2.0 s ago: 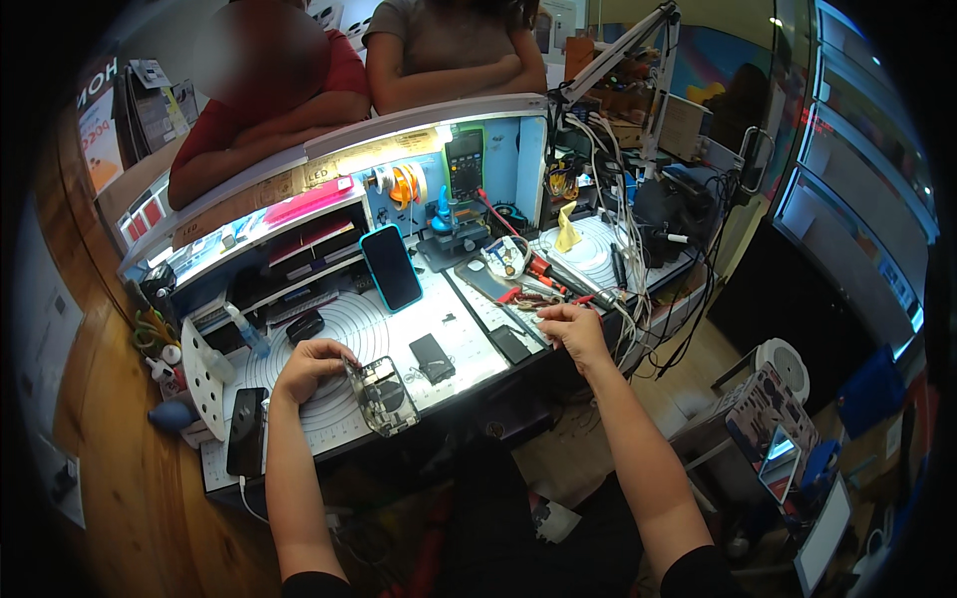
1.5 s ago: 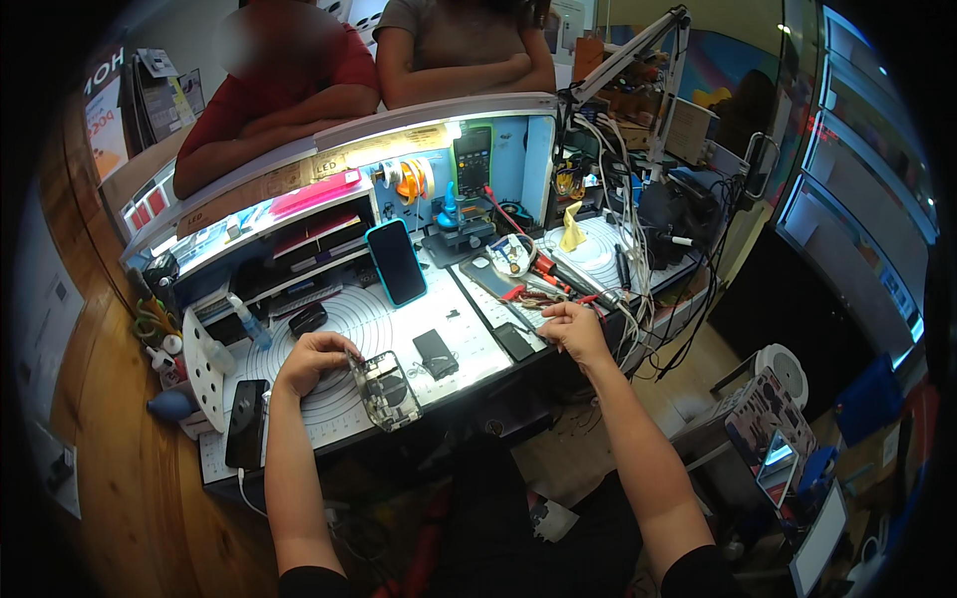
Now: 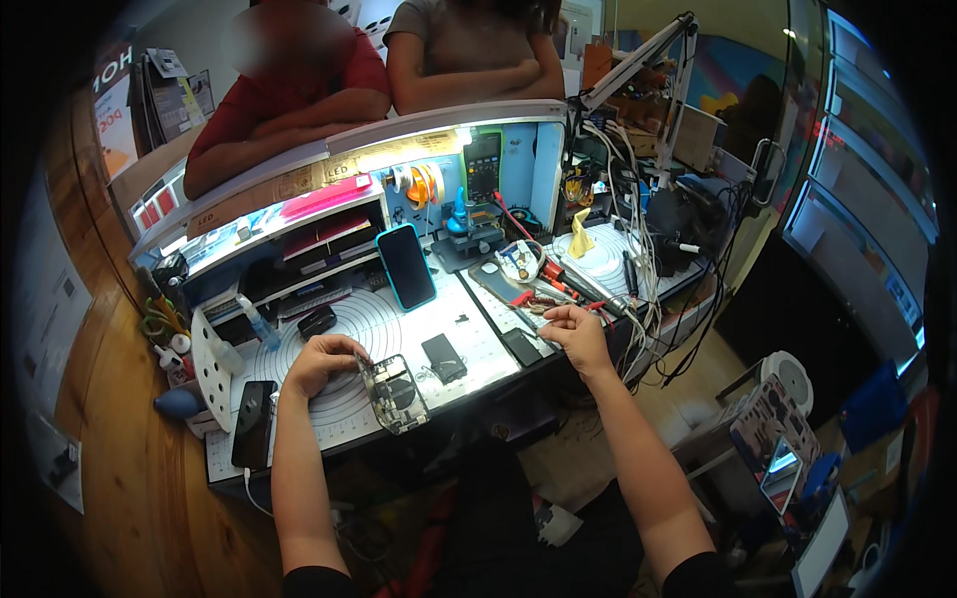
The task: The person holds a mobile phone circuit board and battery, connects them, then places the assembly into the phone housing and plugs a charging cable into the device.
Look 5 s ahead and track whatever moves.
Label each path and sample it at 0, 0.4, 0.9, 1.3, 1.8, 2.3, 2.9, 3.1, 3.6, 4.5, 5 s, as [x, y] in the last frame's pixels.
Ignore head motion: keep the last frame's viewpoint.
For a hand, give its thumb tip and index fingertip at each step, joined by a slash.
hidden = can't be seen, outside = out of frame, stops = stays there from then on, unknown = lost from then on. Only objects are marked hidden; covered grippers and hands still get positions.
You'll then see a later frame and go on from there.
right hand: [543, 332]/[546, 318] [543, 335]/[543, 324] [527, 360]/[538, 332] [525, 367]/[537, 338] [525, 367]/[537, 338] [515, 375]/[523, 340] [526, 371]/[527, 344] [522, 372]/[528, 339] [439, 420]/[450, 370] [603, 504]/[604, 501] [620, 512]/[621, 513]

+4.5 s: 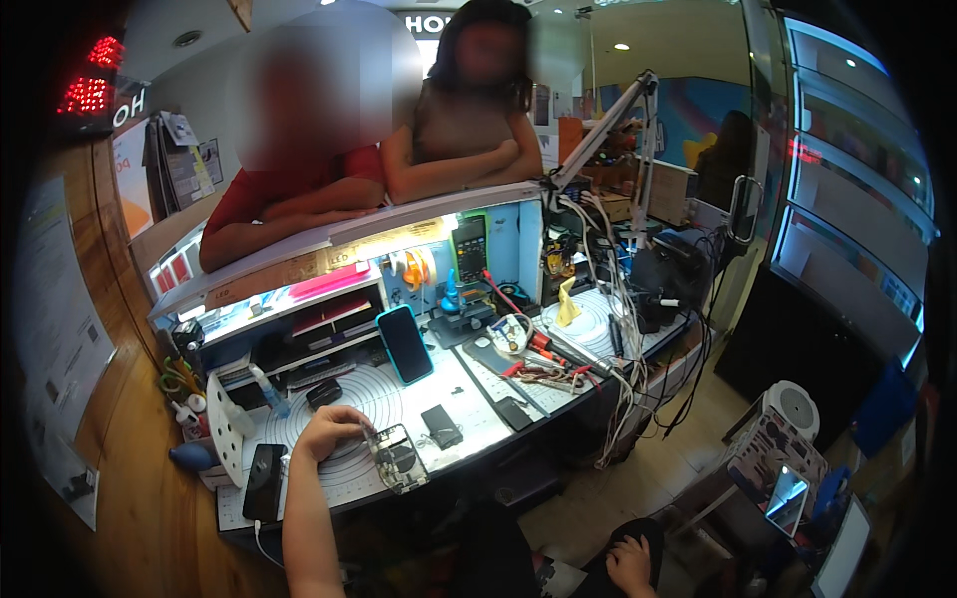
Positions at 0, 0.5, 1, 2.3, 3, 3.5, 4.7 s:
right hand: [611, 555]/[612, 552] [628, 561]/[629, 562] [644, 573]/[647, 571] [652, 585]/[655, 583] [651, 582]/[651, 582] [636, 568]/[636, 567] [582, 520]/[584, 512]

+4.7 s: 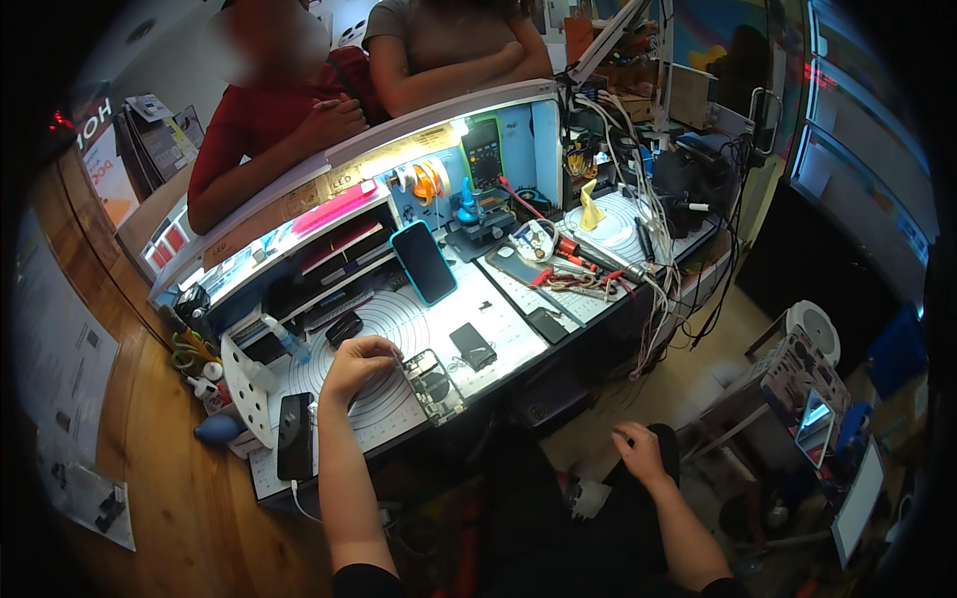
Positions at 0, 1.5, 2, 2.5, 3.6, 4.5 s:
opened black smartphone: [431, 386] [435, 388] [429, 383] [431, 386] [450, 378] [450, 378]
black phone battery: [547, 324] [544, 327] [557, 384] [550, 407] [546, 424] [571, 433]
left hand: [392, 362]/[397, 355] [397, 364]/[402, 356] [405, 360]/[411, 352] [405, 359]/[411, 352] [534, 412]/[532, 402] [563, 444]/[559, 428]
right hand: [615, 437]/[617, 428] [556, 333]/[567, 325] [578, 387]/[573, 378] [573, 410]/[567, 399] [559, 441]/[567, 421] [576, 444]/[588, 430]

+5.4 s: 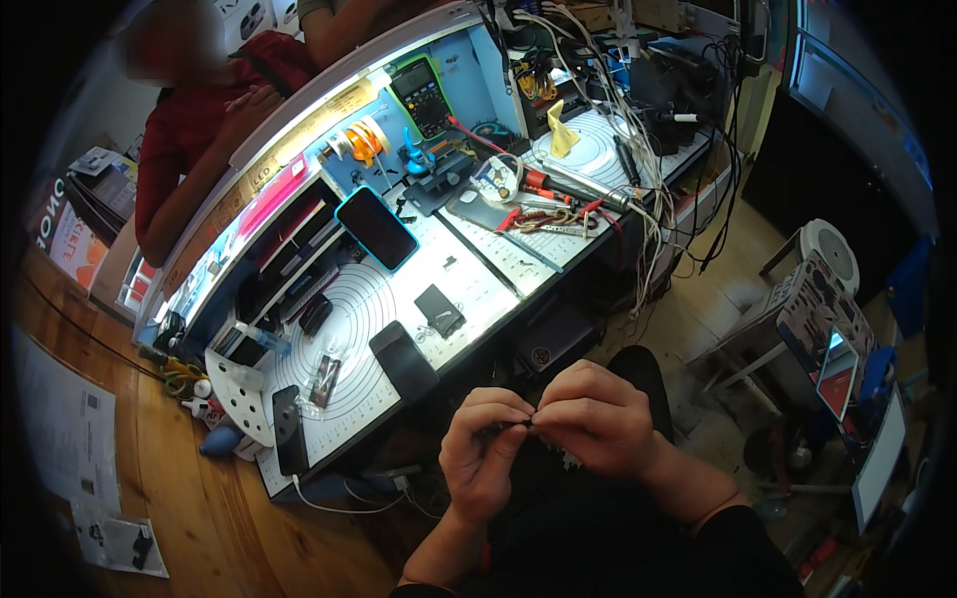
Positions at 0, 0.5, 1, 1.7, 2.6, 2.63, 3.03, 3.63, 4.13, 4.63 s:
opened black smartphone: [402, 360] [402, 360] [402, 360] [402, 360] [402, 360] [402, 360] [402, 360] [402, 360] [402, 360] [408, 335]
black phone battery: [528, 423] [528, 424] [531, 411] [530, 408] [530, 408] [530, 409] [531, 408] [527, 407] [509, 388] [510, 325]
left hand: [524, 425]/[517, 415] [524, 426]/[517, 420] [531, 425]/[519, 420] [529, 425]/[515, 421] [533, 428]/[521, 422] [533, 428]/[521, 422] [531, 427]/[523, 425] [528, 425]/[520, 419] [486, 392]/[453, 360] [432, 346]/[372, 321]
right hand: [538, 427]/[545, 417] [538, 428]/[545, 417] [540, 424]/[545, 412] [537, 426]/[541, 411] [541, 421]/[541, 412] [541, 422]/[541, 411] [541, 419]/[539, 410] [536, 421]/[535, 408] [535, 391]/[536, 379] [530, 312]/[530, 306]

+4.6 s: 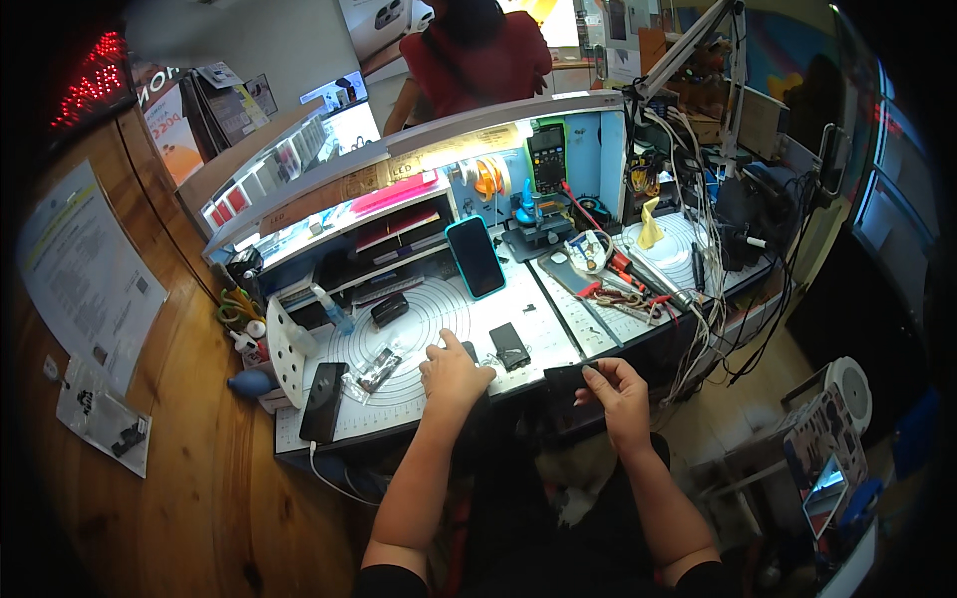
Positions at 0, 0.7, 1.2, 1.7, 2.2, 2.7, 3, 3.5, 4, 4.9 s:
opened black smartphone: [468, 359] [468, 373] [466, 375] [461, 375] [449, 380] stops
black phone battery: [567, 378] [539, 373] [475, 336] [477, 323] [472, 381] [460, 390] [454, 391] [449, 394] stops
left hand: [486, 376]/[439, 336] [461, 393]/[461, 348] [465, 394]/[451, 347] [462, 384]/[451, 349] [435, 369]/[425, 349] [437, 391]/[430, 360] [412, 382]/[412, 372] [433, 409]/[428, 373] stops
right hand: [587, 372]/[588, 367] [555, 381]/[556, 356] [492, 338]/[493, 323] [496, 323]/[494, 314] [488, 384]/[483, 362] [476, 397]/[469, 372] [475, 396]/[465, 371] [474, 399]/[463, 375] [469, 406]/[450, 378] [467, 408]/[448, 381]

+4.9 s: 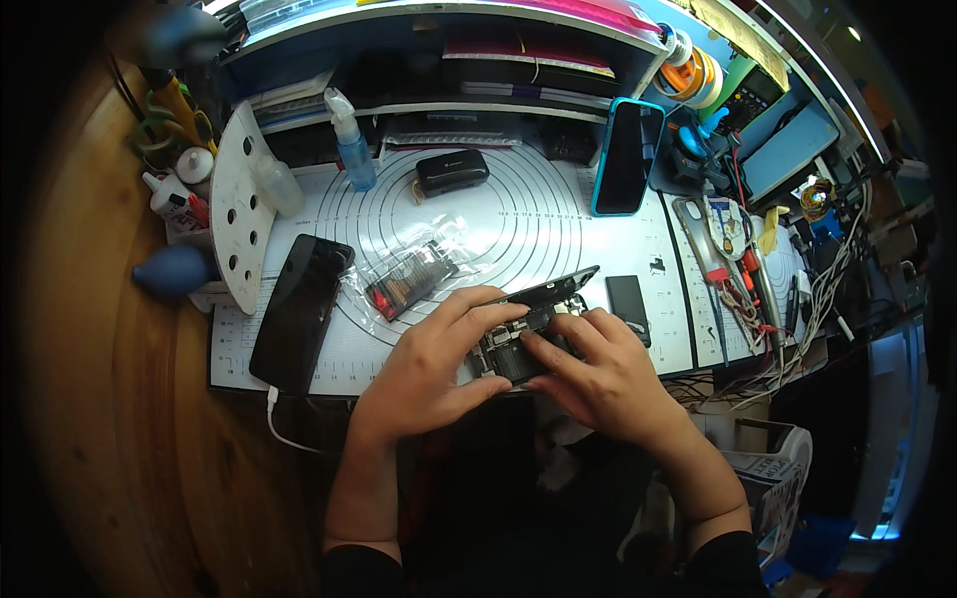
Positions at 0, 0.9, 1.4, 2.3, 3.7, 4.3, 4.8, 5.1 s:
left hand: [505, 389]/[520, 313] [506, 390]/[523, 316] [506, 391]/[524, 316] [503, 376]/[520, 312] [501, 371]/[522, 294] stops
right hand: [545, 385]/[535, 339] [535, 395]/[534, 339] [521, 402]/[535, 337] [567, 364]/[564, 342] [572, 361]/[618, 298] stops

